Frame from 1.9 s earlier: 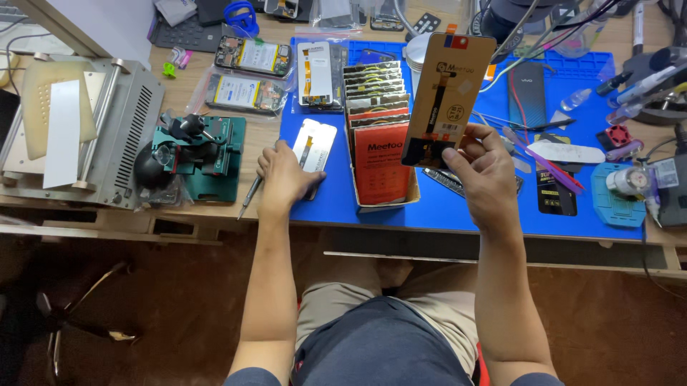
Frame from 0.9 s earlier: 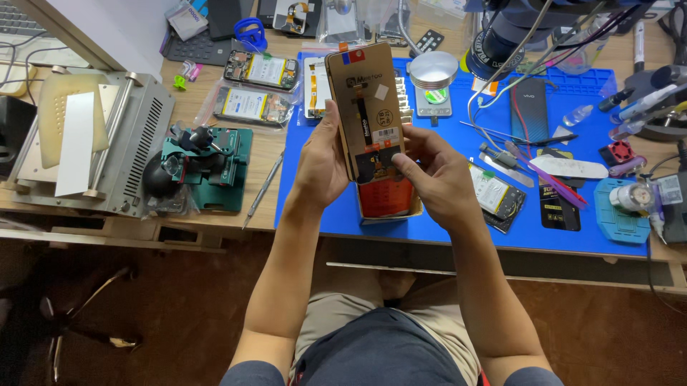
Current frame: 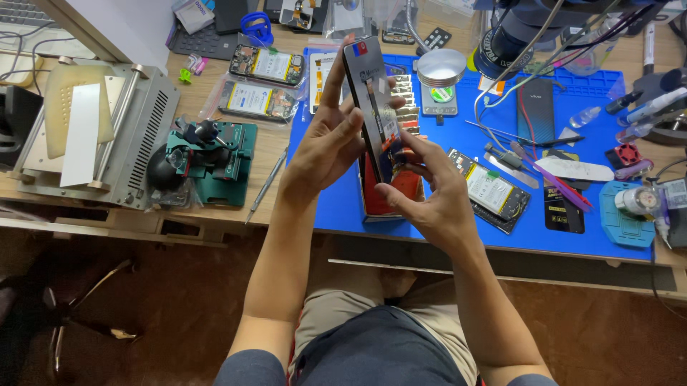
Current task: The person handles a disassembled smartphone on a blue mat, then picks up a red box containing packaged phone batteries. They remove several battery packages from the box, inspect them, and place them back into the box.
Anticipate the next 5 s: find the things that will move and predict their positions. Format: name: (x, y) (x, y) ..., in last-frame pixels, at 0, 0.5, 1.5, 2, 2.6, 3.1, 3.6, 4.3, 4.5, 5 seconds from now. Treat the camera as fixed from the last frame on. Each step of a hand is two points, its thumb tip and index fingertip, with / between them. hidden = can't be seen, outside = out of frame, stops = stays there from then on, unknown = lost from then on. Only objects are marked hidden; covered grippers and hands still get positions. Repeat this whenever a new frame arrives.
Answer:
silver-backed phone screen: (360, 113) (347, 103) (312, 169) stops
Meetoo replacement screen: (376, 107) (370, 106) (431, 96) (448, 67) (440, 84) (421, 127) hidden hidden hidden hidden
red Meetoo pouch: (381, 197) (381, 197) (381, 197) (399, 173) (406, 176) (405, 185) (389, 167) (503, 107) (512, 109) (508, 114)
left hand: (360, 116)/(343, 46) (346, 102)/(365, 66) (302, 156)/(293, 138) (371, 158)/(371, 145) (385, 172)/(382, 149) (389, 177)/(386, 156) (353, 148)/(361, 130) (342, 145)/(343, 136) (338, 151)/(343, 144) (354, 155)/(359, 145)
right hand: (379, 188)/(400, 128) (375, 185)/(398, 125) (432, 135)/(444, 114) (434, 110)/(447, 90) (420, 123)/(435, 96) (417, 146)/(419, 140) (446, 145)/(425, 129) (494, 142)/(500, 129) (501, 144)/(513, 128) (499, 143)/(503, 128)

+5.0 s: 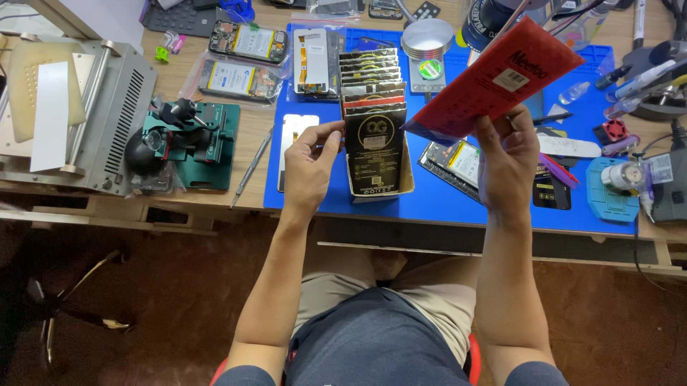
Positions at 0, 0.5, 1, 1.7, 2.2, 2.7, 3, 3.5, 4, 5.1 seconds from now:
red Meetoo pouch: (494, 84) (383, 176) (386, 184) stops
black OG pouch: (376, 152) (383, 141) (388, 155) (389, 149) (419, 134) (409, 139) (405, 141) (388, 148) (383, 157) (390, 168)
replacement screen with blue sticker: hidden hidden hidden (409, 98) (492, 114) (475, 119) (447, 124) hidden hidden hidden
black OG pouch: hidden (369, 114) (369, 114) (369, 114) (369, 114) (369, 114) (369, 114) (369, 114) (369, 114) (388, 149)
left hand: (337, 132)/(342, 121) (351, 141)/(354, 130) (365, 159)/(376, 134) (377, 151)/(375, 134) (422, 175)/(409, 132) (422, 184)/(403, 109) (417, 187)/(398, 113) (320, 129)/(320, 118) (342, 169)/(359, 145) (355, 188)/(372, 150)
right hand: (485, 116)/(489, 100) (405, 185)/(400, 169) (419, 142)/(406, 138) (431, 88)/(424, 70) (482, 154)/(483, 66) (466, 161)/(477, 74) (427, 142)/(438, 99) (409, 147)/(418, 126) (413, 137)/(410, 116) (402, 145)/(401, 143)

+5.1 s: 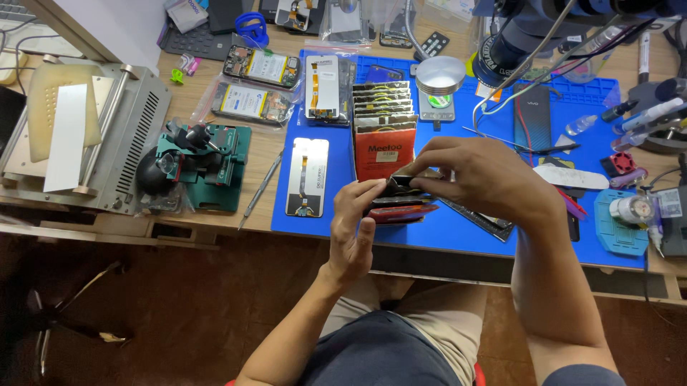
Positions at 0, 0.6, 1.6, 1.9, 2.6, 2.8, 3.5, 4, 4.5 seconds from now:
red Meetoo pouch: (400, 213) (394, 201) (403, 220) (406, 218) (398, 200) (399, 200) (398, 200) (395, 190) (388, 185)
black OG pouch: (403, 203) (398, 180) (405, 213) (407, 210) (400, 174) (401, 173) (399, 175) (392, 152) (386, 145)
black OG pouch: (403, 188) (398, 167) (506, 197) (503, 201) (496, 213) stops
replacement screen with barcode label: hidden (412, 139) (595, 175) (595, 172) (569, 166) (570, 166) (567, 165) (570, 166) (578, 164)
left hand: (367, 222)/(384, 182) (357, 187)/(387, 173) (382, 214)/(395, 209) (384, 212)/(395, 208) (374, 180)/(384, 171) (373, 180)/(383, 171) (373, 182)/(384, 172) (377, 176)/(366, 147) (374, 172)/(363, 147)
right hand: (414, 180)/(414, 177) (427, 121)/(421, 113) (568, 156)/(573, 144) (572, 153)/(569, 146) (543, 148)/(535, 154) (543, 147)/(534, 153) (541, 147)/(533, 149) (544, 149)/(538, 145) (546, 148)/(545, 154)

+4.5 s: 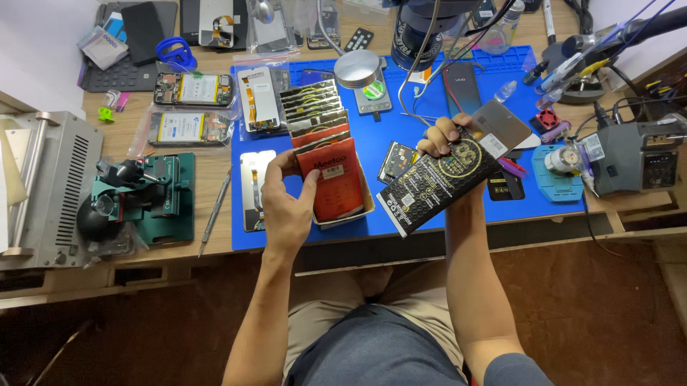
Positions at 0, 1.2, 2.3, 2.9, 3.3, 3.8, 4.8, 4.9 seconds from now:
red Meetoo pouch: (334, 181) (319, 186) stops
black OG pouch: (438, 182) (426, 233) (411, 229) (406, 223) (406, 220) (408, 221) (411, 220) (413, 220)
replacement screen with barcode label: (498, 128) (449, 153) (440, 156) (425, 148) (435, 143) (447, 142) (452, 149) (454, 150)
left hand: (315, 171)/(299, 149) (435, 268)/(406, 227) (422, 264)/(405, 214) (422, 255)/(397, 208) (420, 258)/(398, 208) (413, 254)/(389, 205) (419, 255)/(386, 203) (418, 254)/(393, 207)
right hand: (469, 119)/(468, 124) (445, 150)/(435, 149) (475, 114)/(437, 121) (423, 148)/(429, 114) (427, 141)/(437, 118) (443, 135)/(451, 115) (444, 151)/(459, 125) (444, 149)/(458, 127)

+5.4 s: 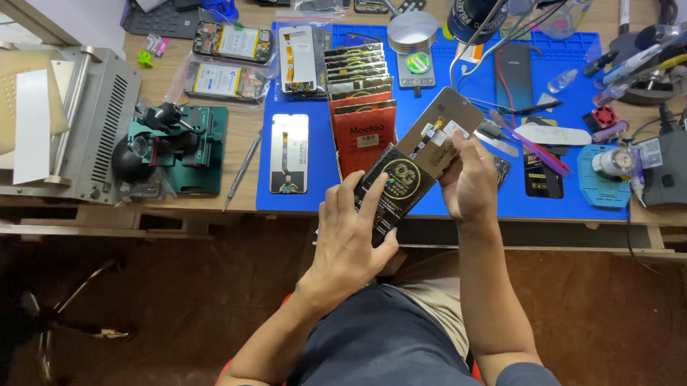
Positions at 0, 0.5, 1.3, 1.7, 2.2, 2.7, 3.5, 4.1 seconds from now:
black OG pouch: (363, 107) (363, 107) (363, 107) (363, 107) (363, 107) (363, 107) (365, 150) (372, 167)
black OG pouch: (391, 193) (382, 187) (391, 188) (487, 101) (477, 70) (467, 80) (478, 91) (466, 100)
replacement screen with barcode label: (440, 133) (425, 136) hidden hidden hidden hidden hidden hidden
red Meetoo pouch: (361, 100) (361, 100) (361, 100) (361, 100) (372, 153) (370, 155) (357, 114) (357, 128)
left hand: (389, 233)/(384, 175) (388, 228)/(376, 168) (386, 241)/(378, 165) (330, 143)/(319, 115) (342, 156)/(339, 149) (344, 170)/(342, 162) (360, 175)/(337, 133) (359, 175)/(339, 169)
right hand: (457, 128)/(446, 134) (440, 151)/(427, 145) (436, 191)/(428, 123) (509, 116)/(518, 102) (501, 84)/(518, 63) (488, 91)/(504, 68) (501, 102)/(516, 91) (489, 103)/(497, 90)

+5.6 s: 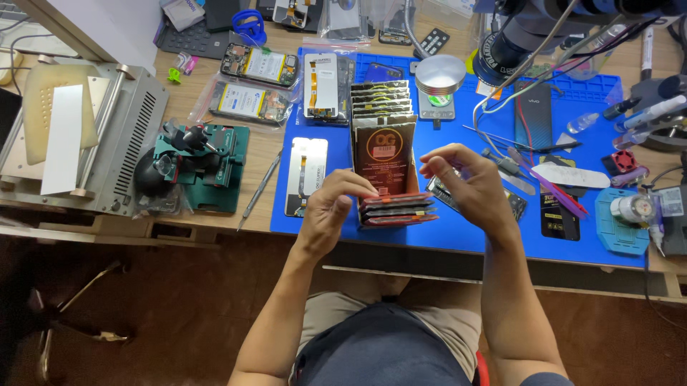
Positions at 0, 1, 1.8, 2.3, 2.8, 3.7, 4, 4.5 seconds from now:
black OG pouch: (384, 158) (385, 159) (398, 195) stops
black Meetoo pouch: hidden hidden (384, 153) (386, 157) (399, 189) stops
black OG pouch: hidden hidden hidden (384, 141) (384, 141) (403, 191) (410, 190) (409, 188)
black OG pouch: hidden hidden hidden hidden (382, 108) (385, 141) (385, 139) (386, 147)
left hand: (346, 197)/(377, 198) (368, 187)/(354, 149) (368, 181)/(348, 140) (366, 181)/(356, 147) (373, 174)/(343, 124) (350, 125)/(362, 111) (349, 120)/(372, 109) (342, 132)/(372, 123)
right hand: (431, 161)/(422, 162) (418, 159)/(414, 143) (417, 158)/(417, 138) (424, 151)/(416, 144) (424, 136)/(425, 111) (431, 185)/(416, 180) (443, 192)/(426, 173) (445, 181)/(429, 163)

